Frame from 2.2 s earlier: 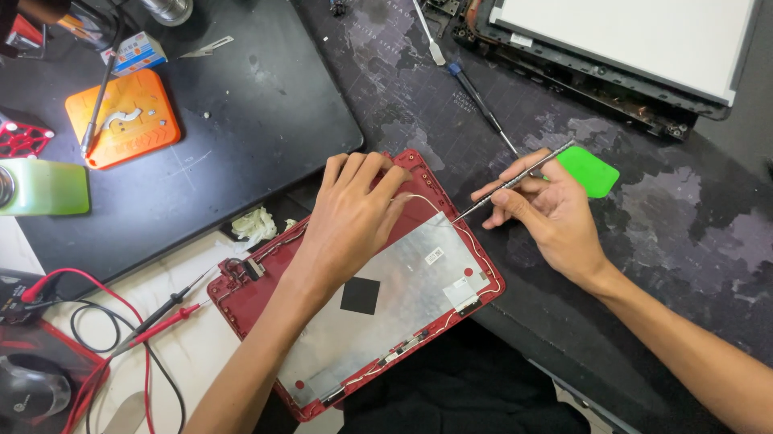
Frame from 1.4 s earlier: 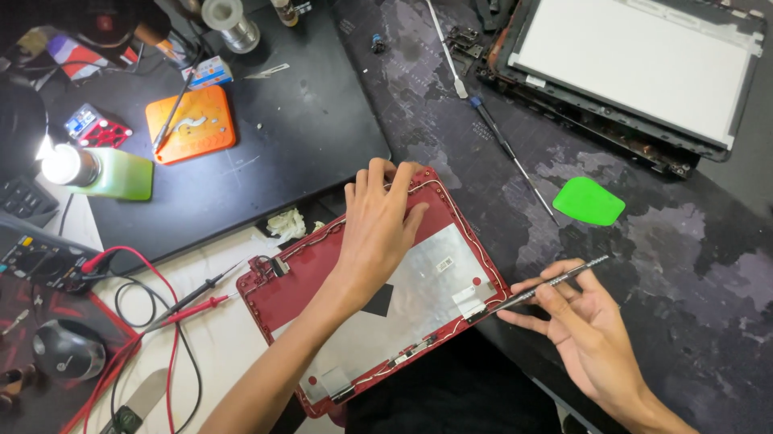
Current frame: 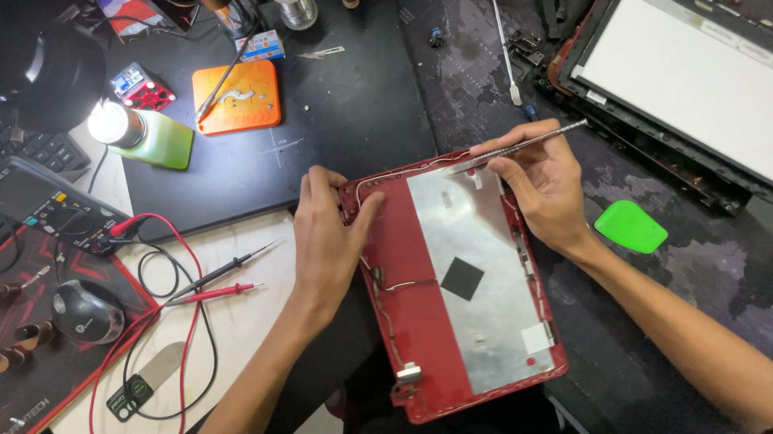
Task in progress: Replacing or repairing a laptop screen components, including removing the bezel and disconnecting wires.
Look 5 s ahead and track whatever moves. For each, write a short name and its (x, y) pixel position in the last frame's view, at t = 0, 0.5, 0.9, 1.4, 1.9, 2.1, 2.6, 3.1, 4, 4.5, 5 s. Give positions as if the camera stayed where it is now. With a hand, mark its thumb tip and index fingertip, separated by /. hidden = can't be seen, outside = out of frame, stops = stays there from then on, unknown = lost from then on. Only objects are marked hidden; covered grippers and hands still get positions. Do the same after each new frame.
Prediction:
metal tweezers: (517, 147) (499, 141) (482, 147) (471, 152) (472, 145) (473, 145) (448, 148) (432, 236) (437, 236) (443, 230) (441, 230)
left hand: (377, 194)/(340, 183) (392, 188)/(395, 168) (395, 198)/(398, 184) (386, 207)/(388, 186) (371, 217)/(383, 196) (360, 232)/(374, 209) (361, 213)/(369, 197) (350, 222)/(362, 202) (351, 225)/(363, 202) (361, 214)/(371, 192) (363, 212)/(372, 191)
right hand: (494, 163)/(505, 143) (477, 152)/(489, 134) (464, 161)/(473, 142) (461, 164)/(466, 148) (458, 162)/(461, 147) (458, 162)/(462, 147) (437, 164)/(441, 145) (428, 234)/(426, 224) (426, 235)/(442, 232) stops

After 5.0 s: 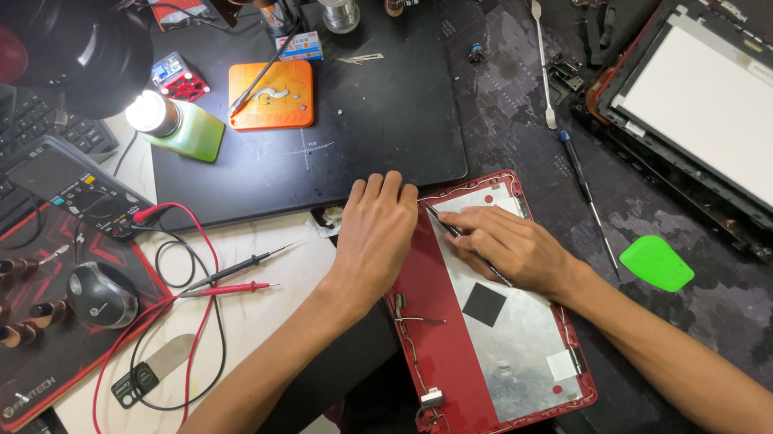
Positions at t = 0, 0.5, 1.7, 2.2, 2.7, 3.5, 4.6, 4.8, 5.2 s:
metal tweezers: (469, 246) (472, 244) (525, 156) (542, 168) (543, 166) (539, 173) (559, 168) (558, 168) (567, 166)
left hand: (390, 220)/(402, 199) (398, 215)/(411, 194) (416, 220)/(433, 205) (434, 209)/(453, 188) (446, 198)/(457, 190) (462, 191)/(461, 190) (467, 187)/(472, 182) (477, 184)/(475, 180) (480, 185)/(478, 181)
right hand: (453, 245)/(468, 242) (454, 245)/(467, 239) (508, 170)/(525, 154) (527, 175)/(542, 160) (530, 176)/(546, 161) (526, 180)/(537, 169) (543, 174)/(558, 161) (544, 174)/(558, 162) (550, 172)/(566, 160)

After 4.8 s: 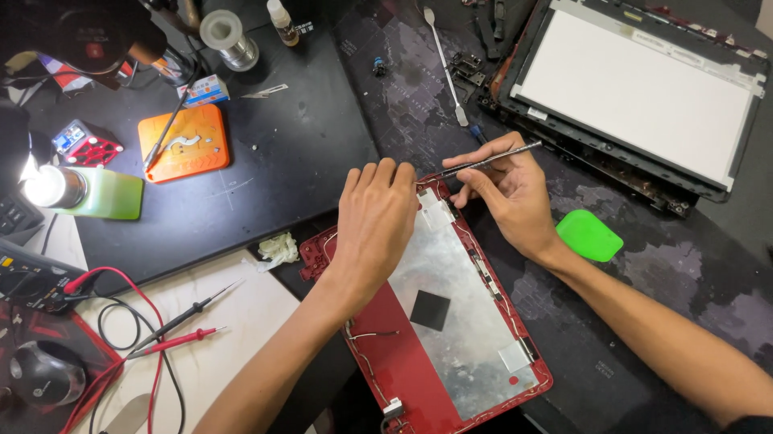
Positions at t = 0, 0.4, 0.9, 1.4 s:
metal tweezers: (479, 163) (487, 159) (503, 149) (500, 151)
right hand: (468, 171)/(478, 157) (474, 167)/(485, 153) (488, 156)/(500, 145) (485, 158)/(493, 148)

